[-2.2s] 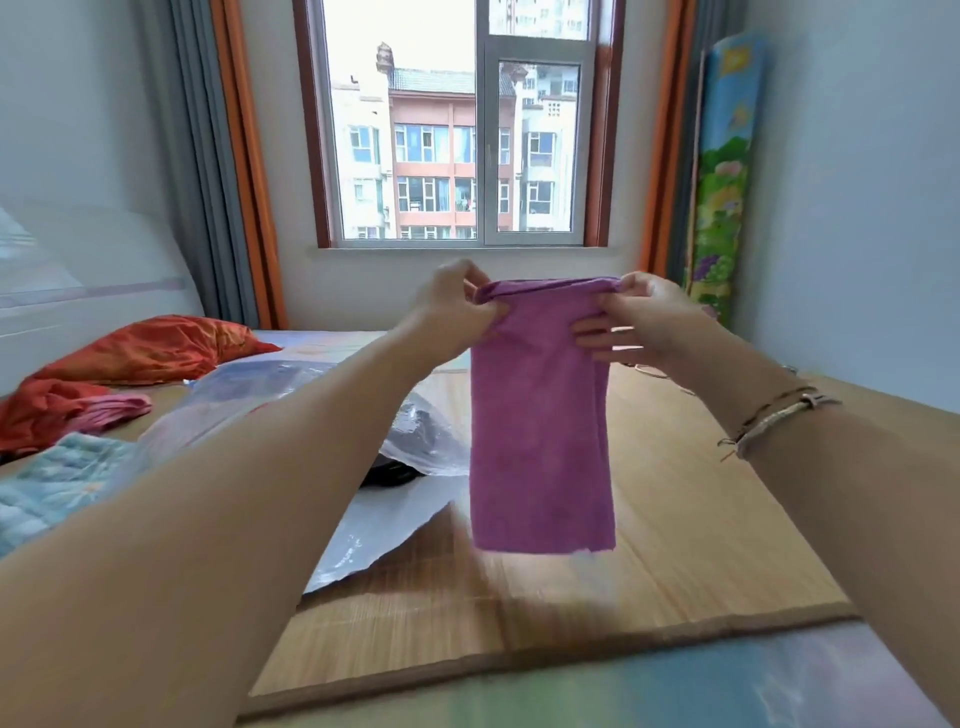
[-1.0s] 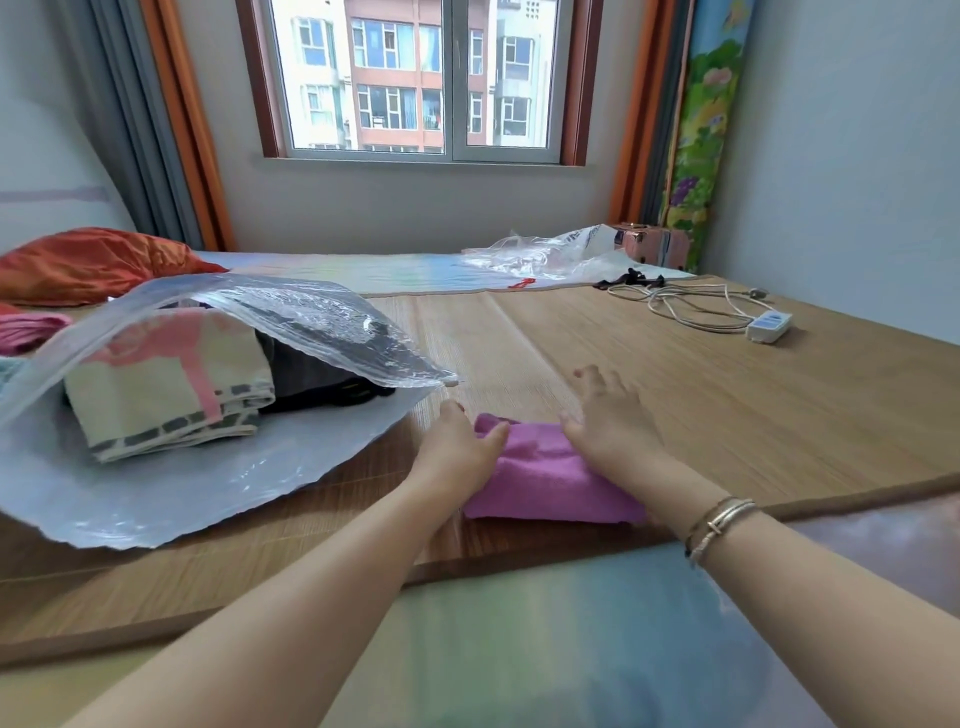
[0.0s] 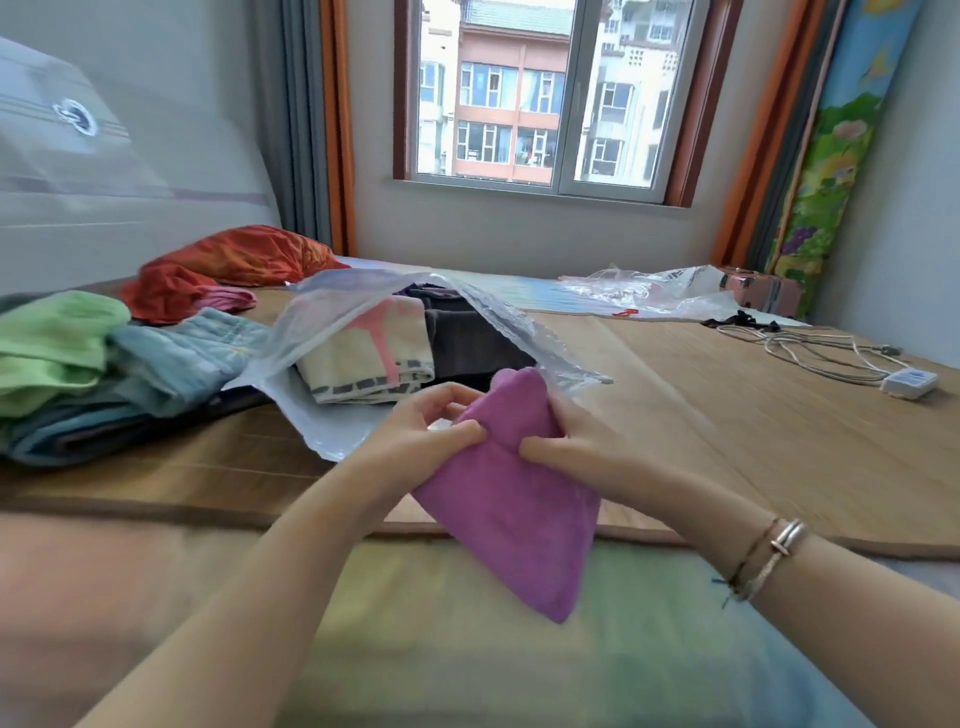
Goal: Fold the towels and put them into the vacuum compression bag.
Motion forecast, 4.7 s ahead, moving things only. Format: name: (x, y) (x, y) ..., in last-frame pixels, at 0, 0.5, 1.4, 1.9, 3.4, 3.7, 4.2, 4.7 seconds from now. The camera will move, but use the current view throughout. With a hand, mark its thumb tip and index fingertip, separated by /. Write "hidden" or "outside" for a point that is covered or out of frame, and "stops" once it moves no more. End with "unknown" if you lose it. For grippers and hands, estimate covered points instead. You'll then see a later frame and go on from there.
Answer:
purple towel: (513, 488) (450, 359) (452, 336) (422, 349) stops
gray-green floral towel: (187, 357) (187, 357) (187, 357) (187, 357) (188, 374) (188, 376) (304, 351) (414, 404)
clear vacuum compression bag: (413, 353) (413, 353) (432, 356) (400, 362) stops
left hand: (492, 431)/(507, 412) (387, 404)/(401, 393) (420, 438)/(421, 412) (360, 439)/(381, 420) (90, 436)/(92, 437) (39, 409)/(50, 399) (101, 354)/(69, 343) (247, 342)/(214, 345)
right hand: (515, 450)/(503, 403) (466, 338)/(460, 310) (418, 383)/(431, 339) (414, 404)/(402, 373) (173, 412)/(174, 408) (142, 413)/(157, 406) (280, 303)/(285, 330) (515, 275)/(497, 288)

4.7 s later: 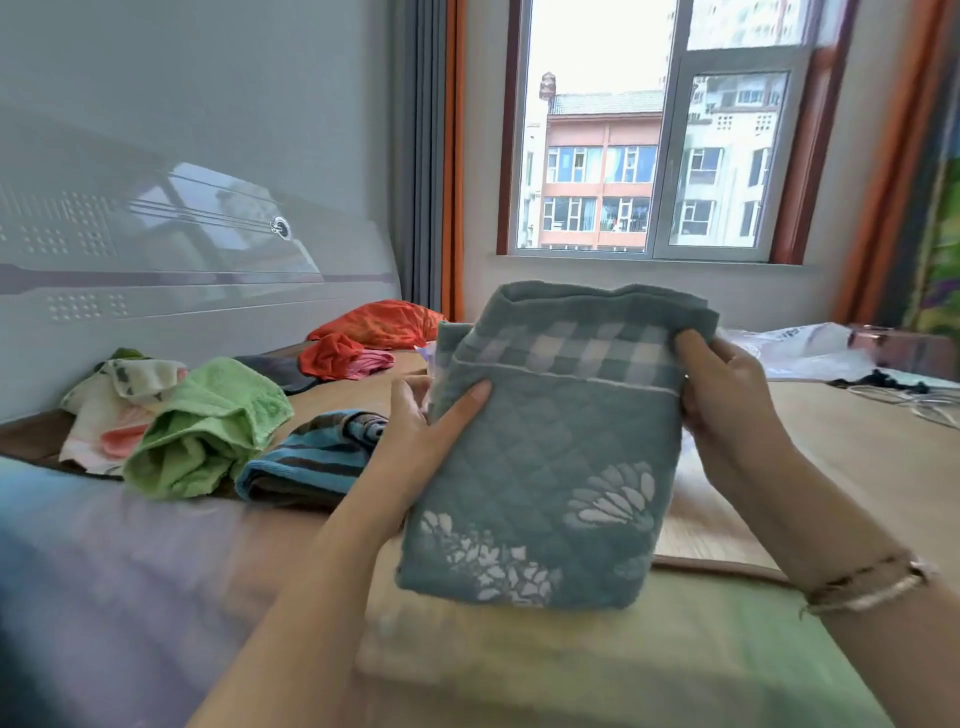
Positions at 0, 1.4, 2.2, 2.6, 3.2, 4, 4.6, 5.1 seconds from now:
gray-green floral towel: (552, 447) (577, 464) (562, 422) (564, 420) (550, 396) (535, 407) stops
blue and brown striped towel: (318, 458) (318, 458) (318, 458) (318, 458) (318, 458) (338, 459) (343, 464) (365, 458)
clear vacuum compression bag: (435, 354) (435, 354) (435, 354) (540, 405) (532, 401) (542, 405) stops
left hand: (489, 384)/(447, 388) (542, 424)/(488, 398) (510, 448)/(500, 445) (506, 487)/(503, 478) (498, 512)/(497, 518) (392, 447)/(390, 433) (275, 493)/(237, 481) (312, 465)/(289, 476)
right hand: (670, 337)/(659, 347) (622, 431)/(623, 428) (585, 454)/(616, 446) (543, 467)/(516, 427) (492, 430)/(492, 411) (432, 460)/(423, 460) (361, 453)/(383, 444) (410, 443)/(418, 442)

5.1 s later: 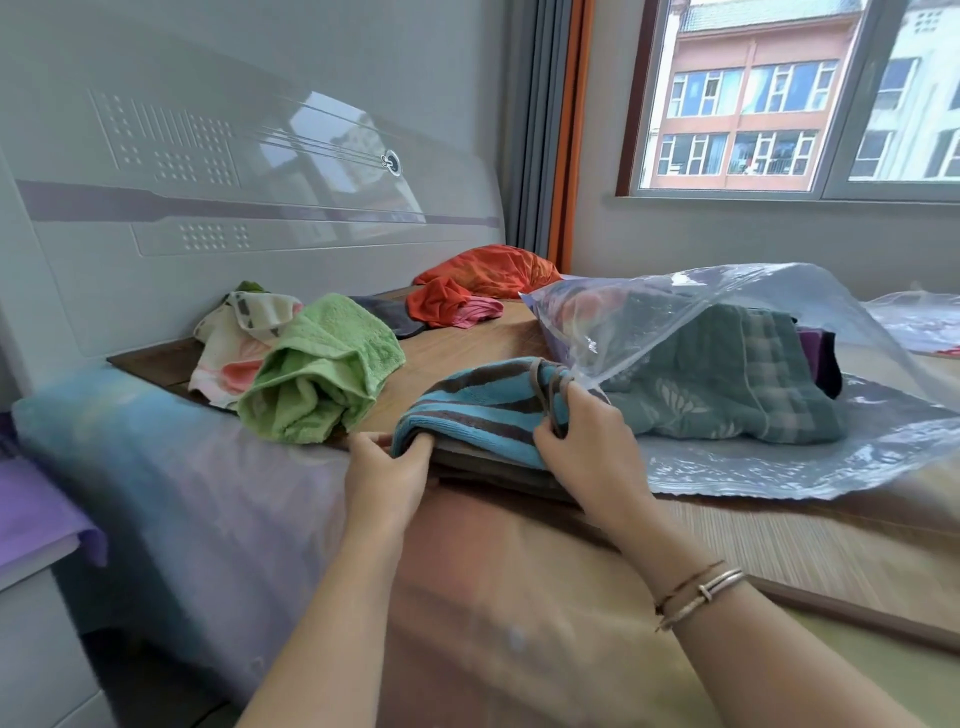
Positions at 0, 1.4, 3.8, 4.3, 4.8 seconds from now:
blue and brown striped towel: (483, 420) (777, 514) (663, 358) stops
clear vacuum compression bag: (735, 378) (735, 378) (742, 372) (710, 375) (710, 375)
left hand: (428, 425)/(402, 436) (637, 374)/(653, 320) (571, 397)/(572, 365) (496, 412)/(489, 404) (299, 422)/(282, 400)
right hand: (547, 411)/(558, 411) (875, 353)/(850, 386) (584, 375)/(589, 357) (582, 435)/(572, 421) (324, 407)/(351, 339)

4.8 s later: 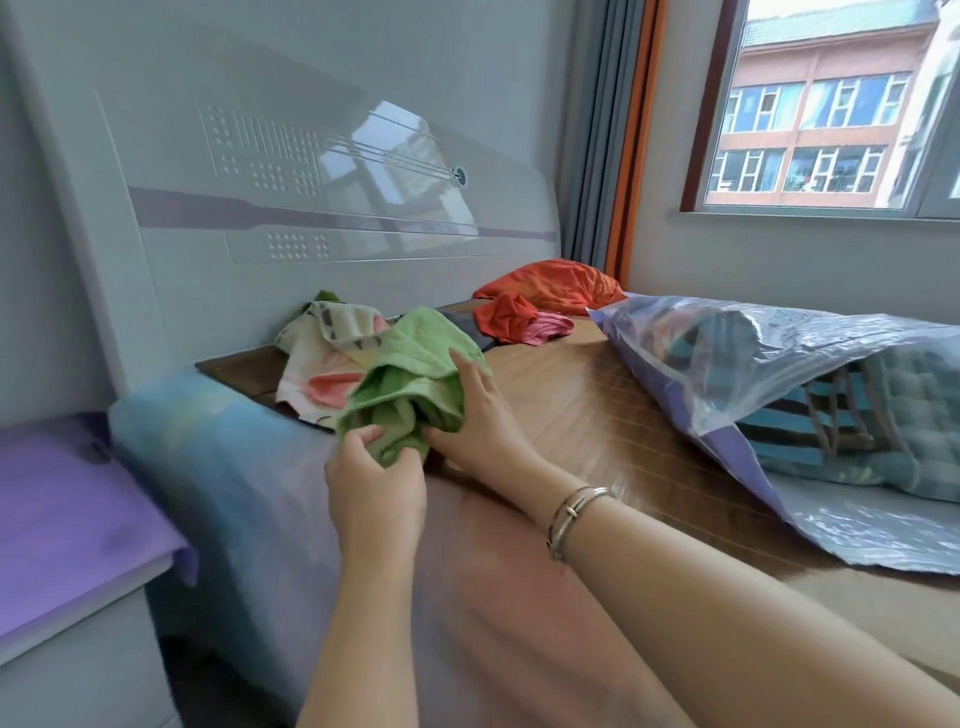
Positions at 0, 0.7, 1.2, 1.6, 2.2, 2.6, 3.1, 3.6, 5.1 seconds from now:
light green lettered towel: (411, 384) (651, 481) outside outside outside outside outside outside outside
left hand: (403, 446)/(383, 421) (593, 425)/(596, 438) outside outside outside outside outside outside outside
right hand: (421, 429)/(447, 357) (727, 436)/(720, 419) unknown

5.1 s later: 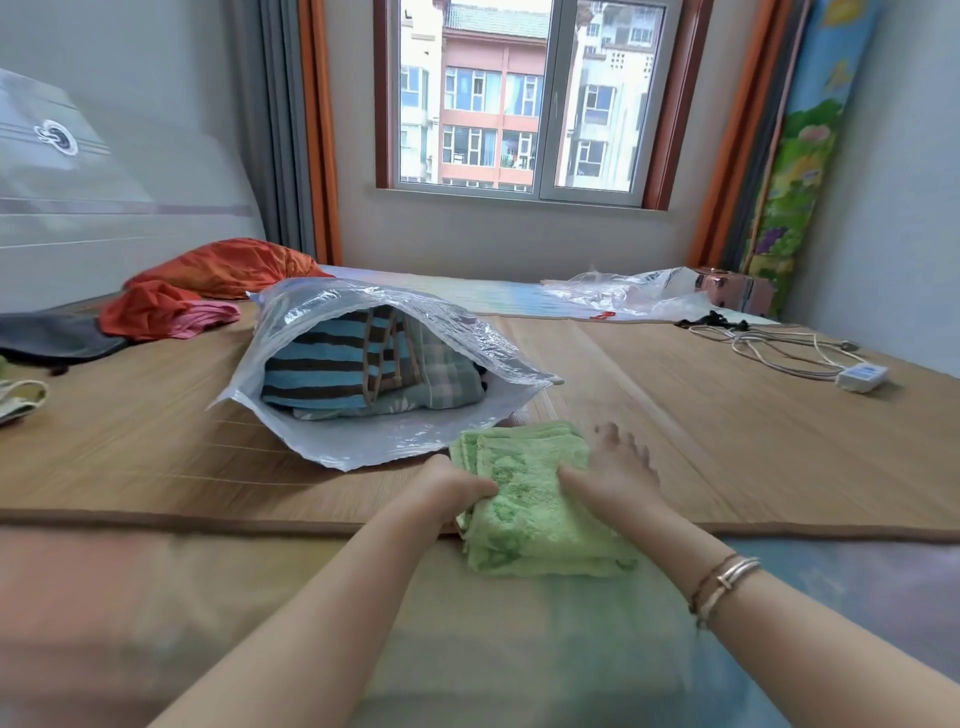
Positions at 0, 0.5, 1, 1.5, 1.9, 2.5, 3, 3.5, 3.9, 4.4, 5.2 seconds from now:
light green lettered towel: (537, 498) (402, 461) (442, 375) (437, 366) (433, 350) stops
cream and pink towel: (18, 396) (18, 396) (18, 396) (18, 396) (18, 396) (18, 396) outside outside (16, 489) (268, 525) (252, 555)
clear vacuum compression bag: (382, 368) (382, 368) (386, 362) (394, 374) (400, 359) stops
left hand: (498, 488)/(480, 485) (322, 428)/(301, 402) (393, 427)/(389, 406) (413, 439)/(419, 415) (408, 441)/(416, 418) (189, 462)/(228, 455) outside (17, 455)/(41, 448) (155, 519)/(177, 509) (213, 535)/(210, 491) (217, 583)/(227, 570)
right hand: (555, 466)/(595, 434) (427, 411)/(392, 386) (462, 369)/(435, 326) (394, 385)/(400, 344) (388, 367)/(396, 333) (254, 435)/(247, 430) (65, 442)/(91, 414) (67, 424)/(91, 437) (179, 487)/(172, 497) (417, 472)/(405, 467) (412, 521)/(423, 488)

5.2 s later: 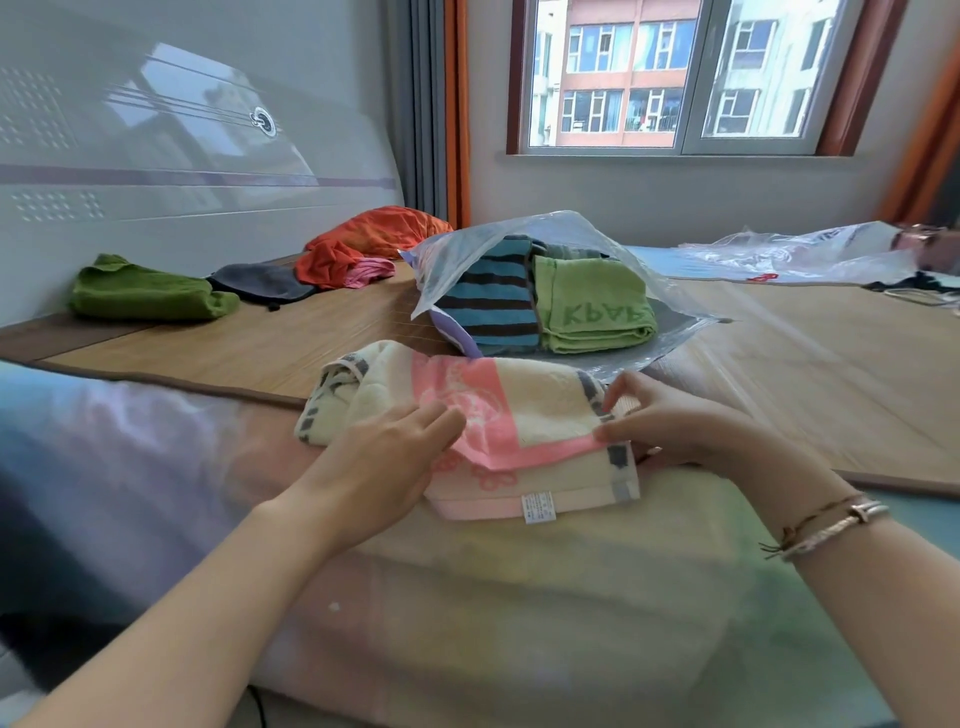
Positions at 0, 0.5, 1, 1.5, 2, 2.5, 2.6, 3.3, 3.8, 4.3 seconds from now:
cream and pink towel: (477, 429) (464, 421) (479, 402) (458, 382) (458, 391) (455, 413) (456, 413) (536, 472) (540, 458) (493, 466)
left hand: (430, 461)/(445, 447) (479, 532)/(469, 454) (379, 390)/(391, 363) (368, 255)/(354, 290) (341, 300)/(376, 245) (381, 471)/(389, 410) (350, 464)/(380, 420) (467, 362)/(477, 336) (577, 424)/(559, 386) (367, 389)/(379, 436)
right hand: (592, 438)/(600, 410) (601, 494)/(560, 418) (584, 350)/(608, 390) (567, 316)/(561, 316) (581, 320)/(584, 317) (559, 463)/(563, 416) (565, 458)/(565, 422) (682, 367)/(705, 394) (682, 394)/(703, 373) (427, 368)/(465, 321)

